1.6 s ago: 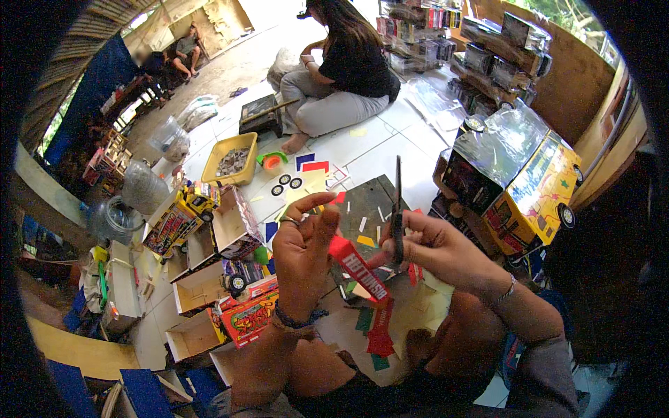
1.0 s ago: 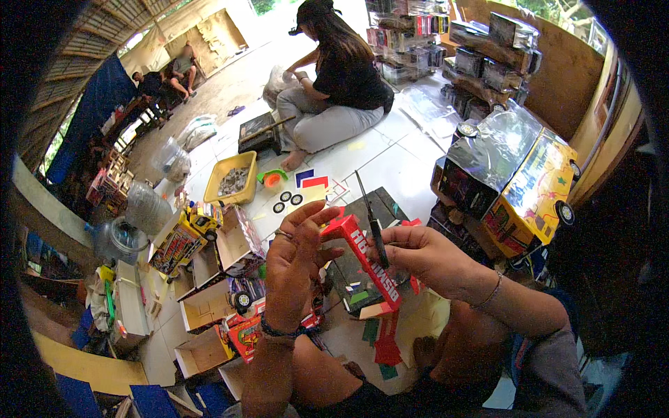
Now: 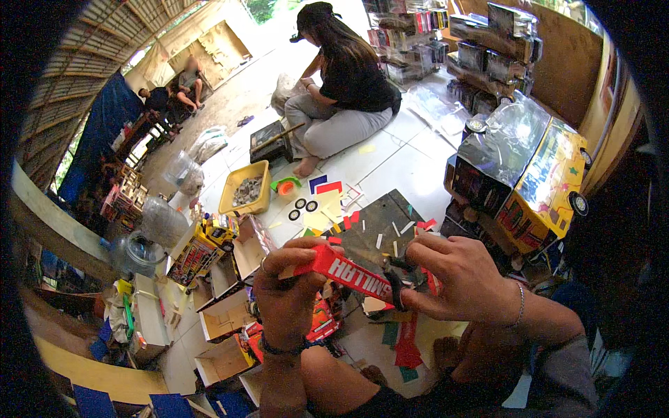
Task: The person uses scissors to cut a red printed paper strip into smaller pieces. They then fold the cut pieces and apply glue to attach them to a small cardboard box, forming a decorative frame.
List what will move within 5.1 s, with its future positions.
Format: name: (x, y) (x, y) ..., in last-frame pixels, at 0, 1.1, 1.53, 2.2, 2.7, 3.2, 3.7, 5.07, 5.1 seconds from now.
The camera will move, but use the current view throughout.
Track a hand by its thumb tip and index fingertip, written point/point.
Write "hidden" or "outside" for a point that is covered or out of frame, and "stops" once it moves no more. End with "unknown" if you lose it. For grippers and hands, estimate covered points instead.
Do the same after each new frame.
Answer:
red U-shaped wooden frame with white lettering: (355, 277) (350, 300) (354, 301) (357, 301) (361, 301) (361, 279) (364, 268) (379, 278) (380, 278)
black-handled scissors: (397, 272) (375, 294) (376, 293) (380, 292) (404, 260) (377, 248) (372, 239) (464, 334) (464, 334)
left hand: (326, 274)/(311, 253) (326, 301)/(309, 277) (331, 301)/(315, 278) (339, 308)/(326, 281) (325, 295)/(313, 270) (314, 256)/(307, 222) (309, 244)/(306, 204) (359, 270)/(353, 264) (361, 271)/(355, 265)
right hand: (411, 295)/(417, 264) (402, 327)/(416, 297) (403, 323)/(420, 295) (410, 317)/(413, 286) (411, 301)/(411, 268) (394, 286)/(381, 277) (389, 271)/(382, 265) (406, 361)/(397, 349) (405, 361)/(397, 348)

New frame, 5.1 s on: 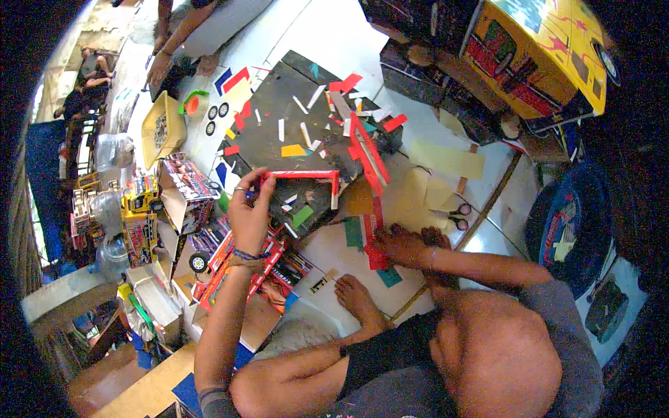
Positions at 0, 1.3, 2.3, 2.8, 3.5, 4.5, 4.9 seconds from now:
red square sticker sheet with white underside: (377, 256) (371, 242) (369, 241) (370, 247) (366, 241) (377, 221) (373, 205)
pale yellow sticker backing paper: hidden hidden hidden hidden hidden (386, 222) (444, 222)
left hand: (273, 177)/(266, 170) (370, 217)/(369, 204) (374, 221)/(372, 205) (375, 224)/(374, 210) (368, 221)/(371, 206) (376, 221)/(373, 211) (347, 215)/(345, 207)
right hand: (385, 256)/(371, 242) (398, 208)/(395, 207) (399, 219)/(392, 211) (399, 220)/(394, 208) (401, 223)/(393, 214) (393, 215)/(388, 207) (425, 222)/(423, 213)

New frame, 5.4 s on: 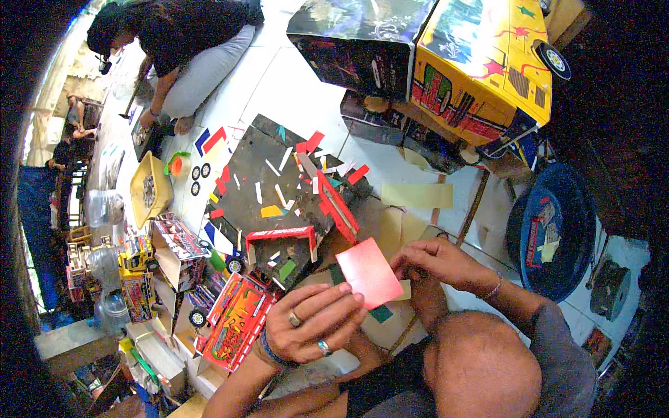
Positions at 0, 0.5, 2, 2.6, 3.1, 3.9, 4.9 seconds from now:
red U-shaped wooden frame with white lettering: (280, 233) (280, 233) (293, 223) (303, 222) (303, 222) (292, 220) (321, 318)
red square sticker sheet with white underside: (369, 273) (376, 248) (321, 277) (322, 273) (321, 273) (318, 269) (327, 253)
left hand: (346, 315)/(361, 318) (339, 301)/(351, 295) (250, 257)/(286, 227) (304, 265)/(293, 228) (303, 263)/(292, 228) (303, 261)/(287, 230) (316, 284)/(312, 250)
right hand: (401, 256)/(393, 269) (395, 249)/(395, 247) (335, 268)/(339, 266) (337, 261)/(342, 260) (336, 262)/(340, 261) (326, 269)/(324, 262) (353, 258)/(329, 269)

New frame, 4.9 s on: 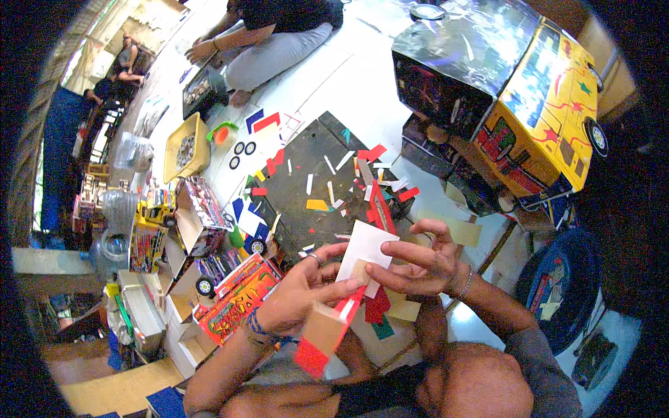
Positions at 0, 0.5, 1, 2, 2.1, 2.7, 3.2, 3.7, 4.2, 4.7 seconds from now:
red U-shaped wooden frame with white lettering: (341, 317) (332, 307) (331, 300) (316, 281) (316, 282) (317, 279) (315, 264) (316, 253) (314, 248) (312, 248)
red square sticker sheet with white underside: (368, 256) (331, 251) (330, 250) (335, 247) (334, 247) (333, 246) (338, 243) stops
red utility knife: (378, 205) (381, 210) (390, 235) (361, 260) (361, 261) (359, 262) (355, 265) (358, 264) (365, 266) (363, 262)
left hand: (352, 281)/(351, 251) (324, 267)/(320, 258) (322, 260)/(318, 252) (321, 256)/(311, 245) (319, 256)/(310, 244) (323, 254)/(310, 243) (321, 253)/(309, 239) (329, 251)/(309, 235) stops
right hand: (389, 267)/(370, 271) (380, 232)/(400, 204) (402, 259)/(407, 239) (400, 285)/(371, 257) (400, 285)/(371, 257) (399, 283)/(368, 259) (393, 294)/(364, 262) (398, 291)/(367, 260) (408, 288)/(373, 263) (400, 281)/(370, 258)

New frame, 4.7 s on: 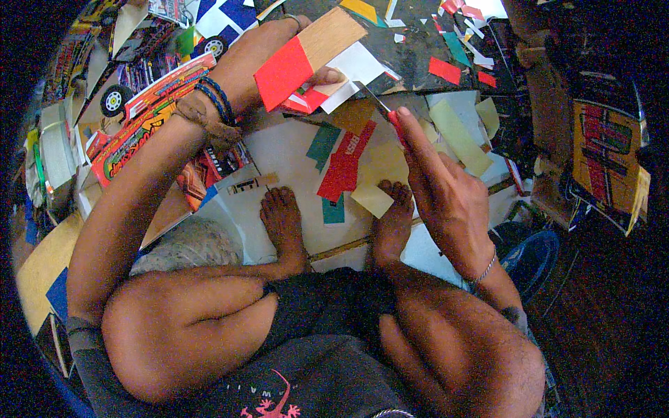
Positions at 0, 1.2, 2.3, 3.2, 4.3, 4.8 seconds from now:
red U-shaped wooden frame with white lettering: (305, 67) (316, 64) (307, 74) (258, 89) (298, 124) (305, 74)
red square sticker sheet with white underside: (351, 75) (353, 76) (351, 74) (321, 126) (363, 136) (361, 118)
red utility knife: (395, 119) (389, 113) (430, 131) (452, 145) (447, 71) (434, 50)
left hand: (336, 79)/(304, 48) (339, 77)/(309, 50) (334, 72)/(314, 54) (286, 88)/(285, 71) (327, 106)/(346, 94) (341, 79)/(347, 59)
right hand: (416, 171)/(403, 120) (422, 172)/(399, 118) (433, 169)/(440, 121) (441, 166)/(456, 132) (432, 93)/(435, 88) (427, 71)/(445, 68)

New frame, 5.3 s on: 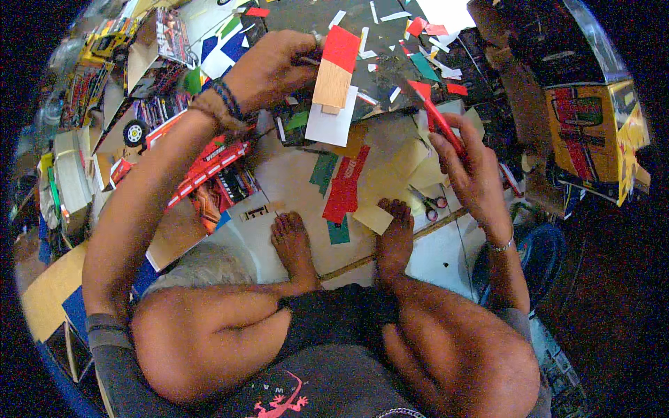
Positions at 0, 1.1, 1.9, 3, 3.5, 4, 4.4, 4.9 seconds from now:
red U-shaped wooden frame with white lettering: (334, 68) (335, 57) (332, 54) (331, 54) (333, 56) (338, 57) (335, 76) (246, 105)
red square sticker sheet with white underside: (330, 116) (333, 116) (332, 112) (331, 112) (332, 114) (333, 113) (335, 115) (364, 83)
red utility knife: (437, 118) (392, 123) (389, 120) (388, 117) (390, 116) (402, 121) (430, 88) (391, 52)
left hand: (324, 75)/(343, 58) (341, 87)/(345, 69) (338, 82)/(352, 63) (337, 103)/(349, 70) (336, 103)/(349, 76) (336, 104)/(346, 78) (323, 85)/(345, 62) (319, 58)/(315, 37)
right hand: (435, 141)/(436, 118) (421, 145)/(398, 115) (417, 143)/(395, 114) (424, 140)/(396, 110) (426, 142)/(398, 111) (436, 145)/(409, 114) (440, 122)/(428, 76) (405, 80)/(404, 57)

